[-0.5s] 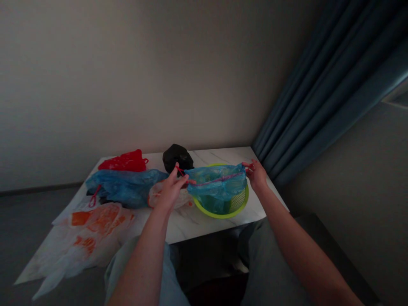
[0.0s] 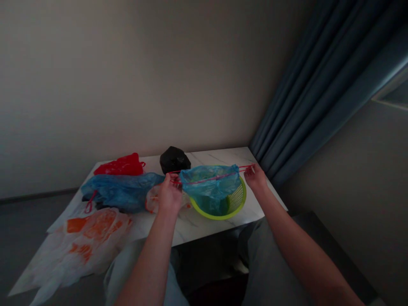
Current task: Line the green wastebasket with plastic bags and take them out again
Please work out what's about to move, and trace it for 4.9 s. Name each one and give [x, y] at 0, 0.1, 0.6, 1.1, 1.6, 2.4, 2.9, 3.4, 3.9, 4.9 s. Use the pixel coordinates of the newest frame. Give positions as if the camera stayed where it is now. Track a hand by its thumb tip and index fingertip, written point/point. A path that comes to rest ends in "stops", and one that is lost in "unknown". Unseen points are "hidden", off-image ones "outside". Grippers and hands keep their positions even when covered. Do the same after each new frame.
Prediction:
blue drawstring plastic bag: [211, 185] [211, 186] [216, 191] [218, 197] [217, 200] [219, 200] [219, 202] [217, 200] [215, 199] [218, 195]
left hand: [169, 172]/[173, 177] [167, 172]/[171, 176] [186, 172]/[184, 168] [209, 181]/[211, 183] [212, 182]/[213, 181] [211, 182]/[210, 184] [215, 185]/[217, 183] [212, 184]/[215, 185] [209, 181]/[210, 180] [200, 175]/[197, 172]
right hand: [252, 165]/[253, 165] [253, 165]/[254, 165] [245, 158]/[246, 162] [223, 169]/[224, 175] [212, 183]/[208, 185] [215, 173]/[213, 176] [214, 177]/[213, 177] [221, 183]/[216, 188] [216, 182]/[213, 185] [241, 169]/[240, 172]

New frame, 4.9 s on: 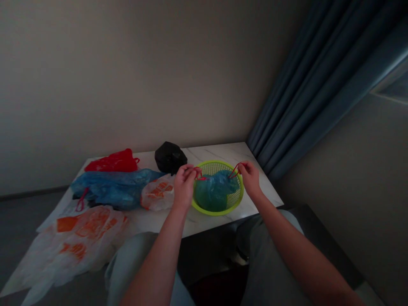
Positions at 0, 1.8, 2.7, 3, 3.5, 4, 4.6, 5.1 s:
blue drawstring plastic bag: [215, 190] [124, 111] [130, 167] [133, 171] stops
white plastic bag with orange print: [159, 194] [159, 194] [159, 194] [159, 194] [159, 208] [181, 217] [150, 190] [181, 184]
left hand: [196, 171]/[193, 168] [32, 71]/[0, 33] [120, 179]/[122, 176] [153, 190]/[141, 179] [178, 195]/[180, 194] [188, 198]/[185, 189] [170, 187]/[171, 176] [204, 208]/[210, 200]
right hand: [239, 165]/[238, 167] [259, 180]/[258, 181] [250, 184]/[250, 185] [249, 183]/[248, 185] [247, 183]/[247, 186] [243, 183]/[243, 186] [228, 186]/[225, 182] [210, 194]/[213, 172]

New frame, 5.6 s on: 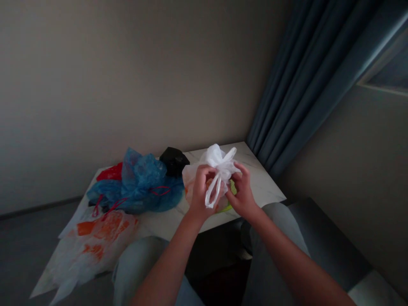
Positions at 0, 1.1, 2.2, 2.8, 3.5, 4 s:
white plastic bag with orange print: [210, 174] [220, 171] [219, 180] [216, 186] stops
left hand: [223, 183]/[217, 173] [180, 167]/[179, 168] [205, 185]/[203, 182] [188, 186]/[186, 183] [199, 189]/[204, 186] [200, 180]/[201, 174]
right hand: [223, 187]/[232, 165] [255, 166]/[251, 162] [225, 175]/[230, 158] [241, 172]/[241, 169] [242, 168]/[246, 163] [241, 171]/[233, 169]

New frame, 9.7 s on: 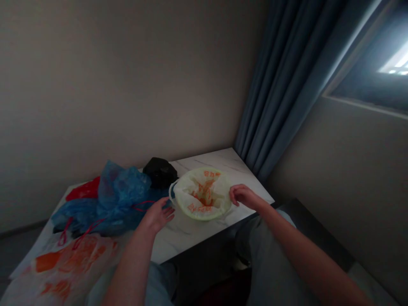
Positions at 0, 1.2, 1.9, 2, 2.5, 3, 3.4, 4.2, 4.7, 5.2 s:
left hand: [171, 200]/[170, 201] [182, 204]/[182, 202] [185, 203]/[183, 203] [186, 202]/[184, 203] [183, 202]/[182, 203] [184, 199]/[183, 199] [183, 197]/[181, 199] stops
right hand: [235, 196]/[234, 199] [227, 179]/[222, 181] [229, 176]/[227, 176] [229, 176]/[227, 175] [229, 178]/[227, 173] [227, 178]/[226, 174] [229, 177]/[228, 174] [230, 177]/[230, 174] stops

